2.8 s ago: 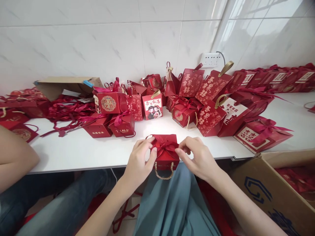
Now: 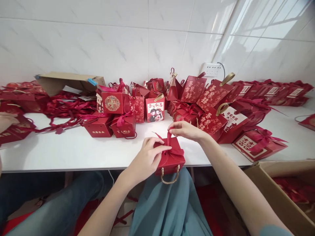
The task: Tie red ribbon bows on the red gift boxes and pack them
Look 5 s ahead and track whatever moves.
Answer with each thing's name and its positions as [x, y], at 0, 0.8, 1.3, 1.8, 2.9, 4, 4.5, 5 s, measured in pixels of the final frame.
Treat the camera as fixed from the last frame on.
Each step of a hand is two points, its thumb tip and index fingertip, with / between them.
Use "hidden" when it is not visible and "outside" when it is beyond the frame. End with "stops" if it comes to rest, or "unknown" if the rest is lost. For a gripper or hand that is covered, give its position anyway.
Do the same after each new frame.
red gift box with ribbon bow and gold rope handle: [169, 156] [169, 155] [169, 155] [169, 155] [162, 147] [164, 151] [162, 151] [161, 152]
left hand: [159, 152]/[173, 148] [159, 149]/[167, 145] [157, 146]/[150, 157] [154, 148]/[149, 157] [148, 141]/[147, 140] [150, 157]/[146, 169] [147, 168]/[143, 177] [154, 139]/[151, 143]
right hand: [168, 133]/[167, 133] [176, 145]/[186, 155] [178, 142]/[186, 153] [180, 143]/[188, 152] [185, 141]/[182, 140] [168, 170]/[167, 135] [157, 158]/[155, 140] [159, 156]/[157, 141]

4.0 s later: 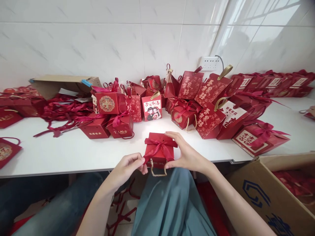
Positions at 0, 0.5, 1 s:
left hand: [146, 157]/[143, 169] [144, 168]/[140, 177] [150, 138]/[148, 143]
right hand: [165, 169]/[164, 134] [153, 158]/[151, 139] [155, 156]/[153, 140]

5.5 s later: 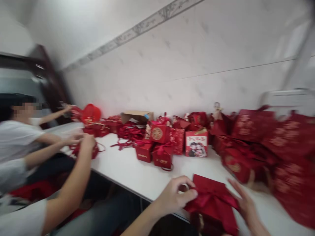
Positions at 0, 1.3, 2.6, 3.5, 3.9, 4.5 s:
left hand: [198, 194]/[195, 194] [199, 178]/[193, 184] [200, 212]/[194, 227] [202, 185]/[201, 186] [222, 228]/[231, 231] [221, 231]/[229, 233]
right hand: [221, 226]/[233, 185] [217, 230]/[225, 182] [215, 229]/[225, 184] [215, 230]/[225, 184] [216, 230]/[234, 189] [215, 230]/[233, 189]

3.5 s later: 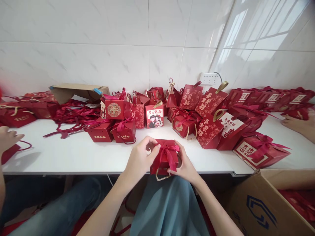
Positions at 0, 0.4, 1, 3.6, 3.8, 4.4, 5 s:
left hand: [158, 146]/[157, 147] [170, 168]/[175, 167] [169, 170]/[173, 169] [171, 165]/[173, 163] [171, 164]/[171, 164] [166, 160]/[169, 163] [166, 160]/[169, 162]

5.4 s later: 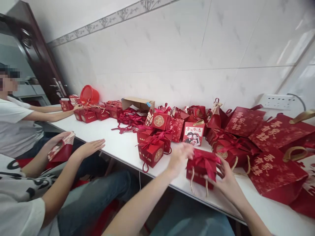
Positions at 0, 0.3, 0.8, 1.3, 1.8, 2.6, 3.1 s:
red gift box with ribbon bow and gold rope handle: [202, 168] [212, 149] [209, 161] [207, 189] [209, 190] [211, 192] [210, 195]
left hand: [190, 147]/[190, 150] [181, 134]/[184, 138] [190, 149]/[192, 156] [198, 179]/[196, 181] [203, 180]/[199, 184] [218, 213]/[220, 213] [216, 215]/[217, 217]
right hand: [204, 173]/[214, 154] [213, 148]/[221, 142] [210, 173]/[222, 151] [206, 208]/[223, 178] [207, 214]/[225, 181] [208, 214]/[227, 184] [208, 217]/[228, 186]

